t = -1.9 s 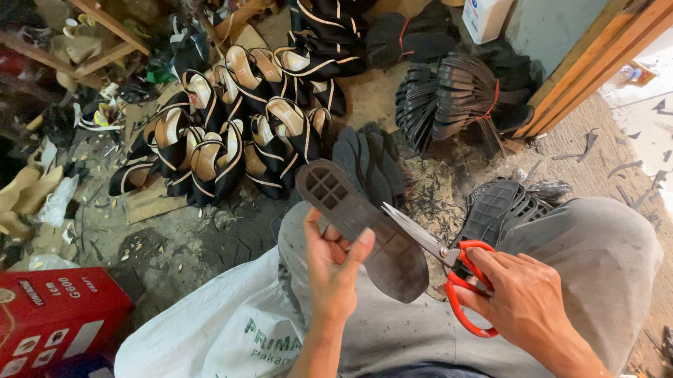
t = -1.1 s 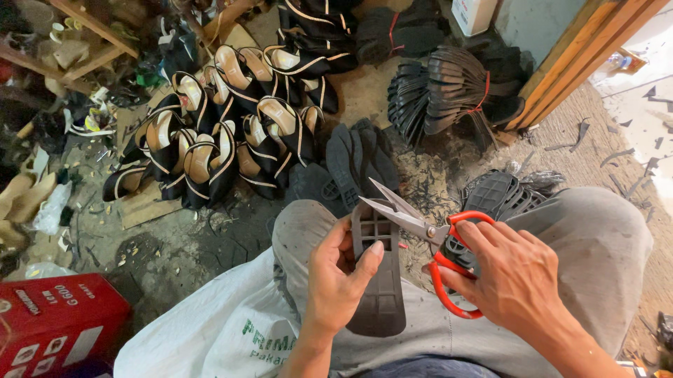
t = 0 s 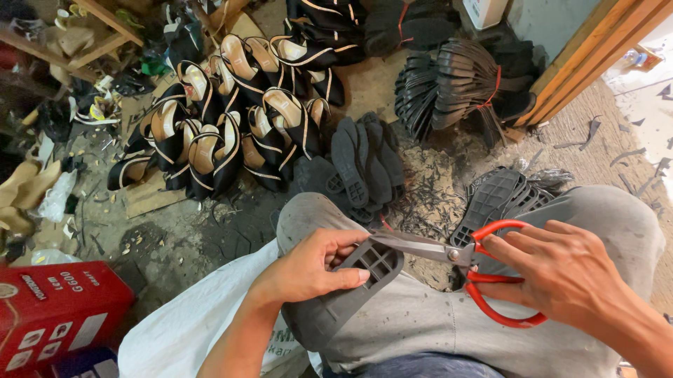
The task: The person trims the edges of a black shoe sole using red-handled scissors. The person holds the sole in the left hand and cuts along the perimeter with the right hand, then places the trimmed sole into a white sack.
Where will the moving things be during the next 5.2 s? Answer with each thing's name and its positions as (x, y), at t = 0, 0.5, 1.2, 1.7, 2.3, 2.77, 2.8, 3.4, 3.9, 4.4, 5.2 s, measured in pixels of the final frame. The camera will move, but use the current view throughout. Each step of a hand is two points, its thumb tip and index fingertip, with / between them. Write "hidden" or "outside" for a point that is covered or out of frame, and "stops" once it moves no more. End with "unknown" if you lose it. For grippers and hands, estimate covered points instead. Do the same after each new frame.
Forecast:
red-handled scissors: (463, 256) (465, 265) (492, 224) (445, 248) (441, 239) (439, 245) (439, 245) (459, 240) (437, 246) (439, 247) (490, 216)
black rubber shoe sole: (343, 292) (336, 301) (339, 124) (299, 208) (310, 216) (313, 203) (313, 203) (326, 201) (346, 211) (351, 212) (363, 219)
left hand: (364, 278)/(379, 246) (358, 288)/(378, 263) (340, 206)/(309, 168) (367, 214)/(303, 183) (359, 222)/(292, 193) (365, 228)/(311, 176) (364, 228)/(311, 175) (357, 230)/(324, 176) (357, 227)/(344, 203) (354, 224)/(344, 215) (352, 227)/(341, 211)
right hand: (484, 287)/(490, 246) (493, 293)/(497, 253) (483, 254)/(502, 251) (435, 275)/(465, 248) (432, 268)/(462, 255) (436, 275)/(465, 240) (437, 276)/(464, 240) (456, 268)/(482, 244) (441, 279)/(458, 240) (447, 278)/(464, 246) (478, 232)/(469, 239)

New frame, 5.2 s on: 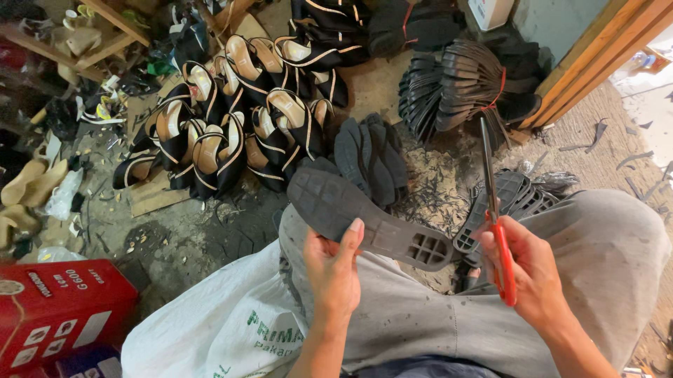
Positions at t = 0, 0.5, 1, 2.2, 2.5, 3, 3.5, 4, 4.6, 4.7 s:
red-handled scissors: (494, 218) (481, 222) (454, 259) (447, 254) (474, 242) (650, 240) (653, 259) (561, 239) (452, 260) (452, 255)
black rubber shoe sole: (366, 220) (351, 211) (318, 204) (327, 239) (323, 204) (354, 150) stops
black rubber shoe sole: (493, 205) (493, 205) (493, 205) (493, 205) (493, 205) (493, 205) (493, 202) (435, 162) (369, 214) (366, 215)
left hand: (355, 228)/(344, 212) (369, 227)/(343, 206) (348, 216)/(317, 208) (348, 239)/(310, 223) (349, 212)/(335, 196) (484, 174)/(472, 155) (502, 227)/(473, 197) (441, 196)/(434, 190) (382, 218)/(375, 217) (379, 221)/(372, 216)
right hand: (482, 235)/(474, 242) (463, 249)/(457, 249) (444, 285)/(468, 273) (433, 278)/(462, 265) (464, 264)/(476, 258) (639, 263)/(593, 244) (633, 277)/(612, 259) (542, 258)/(550, 238) (445, 286)/(473, 256) (448, 285)/(473, 252)

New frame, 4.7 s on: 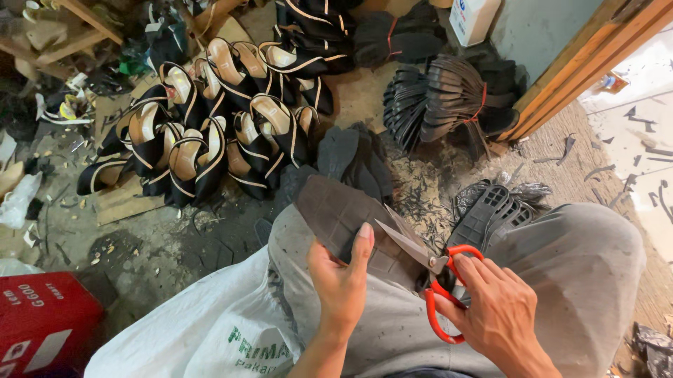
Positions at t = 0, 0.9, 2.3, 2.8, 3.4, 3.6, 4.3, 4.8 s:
black rubber shoe sole: (357, 231) (365, 236) (383, 249) (382, 253) (387, 258) (387, 263) (376, 291) (354, 300)
left hand: (366, 233)/(358, 228) (372, 237)/(367, 240) (382, 250)/(371, 234) (378, 250)/(369, 231) (389, 259)/(377, 234) (384, 261)/(375, 237) (370, 280)/(382, 228) (349, 298)/(373, 250)
right hand: (432, 296)/(457, 263) (426, 300)/(453, 273) (429, 288)/(455, 254) (427, 296)/(455, 265) (435, 287)/(461, 255) (430, 290)/(455, 259) (455, 293)/(469, 254) (447, 297)/(465, 259)

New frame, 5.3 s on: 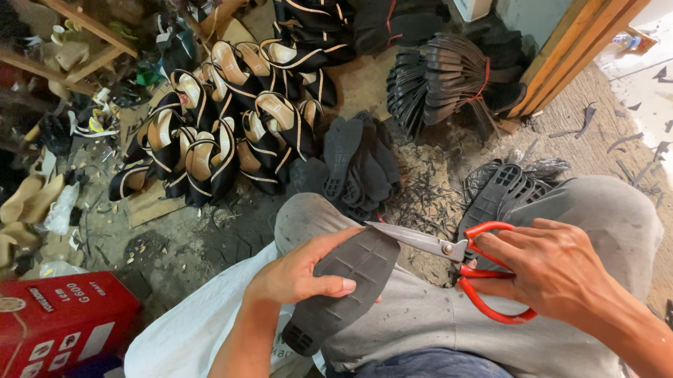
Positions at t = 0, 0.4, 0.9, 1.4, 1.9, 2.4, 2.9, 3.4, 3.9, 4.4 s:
red-handled scissors: (454, 251) (487, 222) (428, 242) (432, 245) (432, 240) (428, 241) (430, 245) (453, 246) (446, 246) (437, 236)
black rubber shoe sole: (342, 289) (292, 136) (293, 226) (307, 214) (332, 218) (333, 218) (330, 217) (342, 216) (373, 227) (382, 256)
left hand: (347, 288)/(375, 235) (291, 204)/(263, 185) (344, 224)/(292, 197) (349, 230)/(299, 182) (365, 240)/(323, 186) (369, 238)/(344, 202) (367, 243)/(351, 213) (346, 223)/(327, 196) (358, 211)/(357, 199) (379, 238)/(378, 212)
right hand: (471, 285)/(479, 244) (487, 250)/(505, 244) (423, 274)/(446, 236) (431, 278)/(454, 244) (431, 276)/(457, 245) (430, 274)/(452, 240) (432, 280)/(456, 250) (450, 272)/(470, 251) (438, 277)/(466, 254) (437, 271)/(461, 238)

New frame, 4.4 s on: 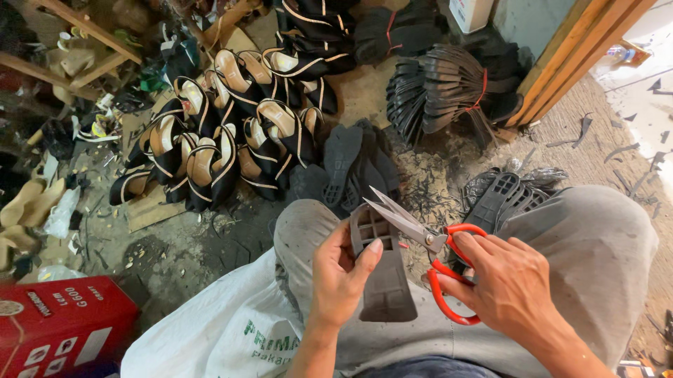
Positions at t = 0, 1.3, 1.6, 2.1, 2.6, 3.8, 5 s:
red-handled scissors: (435, 244) (472, 233) (436, 254) (430, 252) (431, 253) (433, 256) (435, 249)
black rubber shoe sole: (381, 262) (302, 170) (298, 224) (308, 213) (319, 203) (348, 220) (349, 227)
left hand: (377, 245)/(377, 219) (344, 222)/(322, 190) (360, 229)/(307, 199) (350, 232)/(316, 193) (355, 239)/(330, 206) (339, 224)/(331, 211) (348, 233)/(341, 228)
right hand: (435, 278)/(459, 245) (465, 261)/(490, 252) (430, 286)/(455, 253) (428, 285)/(454, 256) (429, 284)/(453, 247) (433, 287)/(457, 257) (429, 283)/(454, 248)

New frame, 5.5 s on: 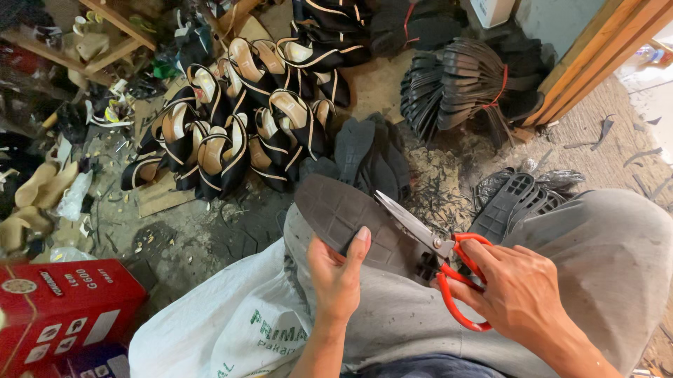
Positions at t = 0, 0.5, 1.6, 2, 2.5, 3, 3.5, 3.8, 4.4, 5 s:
red-handled scissors: (443, 249) (443, 250) (586, 230) (653, 255) (650, 246) (551, 217) (457, 247) (459, 243) (466, 248) (475, 255)
black rubber shoe sole: (363, 227) (367, 233) (340, 163) stops
black rubber shoe sole: (502, 206) (502, 206) (502, 206) (500, 208) (502, 224) (436, 178) (405, 230) (404, 248) (382, 272) (366, 277)
left hand: (363, 233)/(357, 227) (367, 239)/(362, 230) (336, 135)/(289, 119) (527, 224)/(496, 190) (519, 229)/(496, 192) (438, 174)/(426, 162) (392, 219)/(390, 203) (400, 230)/(405, 213) (394, 245)/(406, 236) (387, 262)/(397, 255)
right hand: (441, 284)/(463, 250) (443, 283)/(465, 249) (562, 245)/(567, 227) (629, 258)/(633, 238) (627, 251)/(625, 240) (538, 238)/(556, 226) (445, 277)/(477, 247) (461, 280)/(486, 246) (473, 286)/(493, 244) (491, 291)/(506, 245)

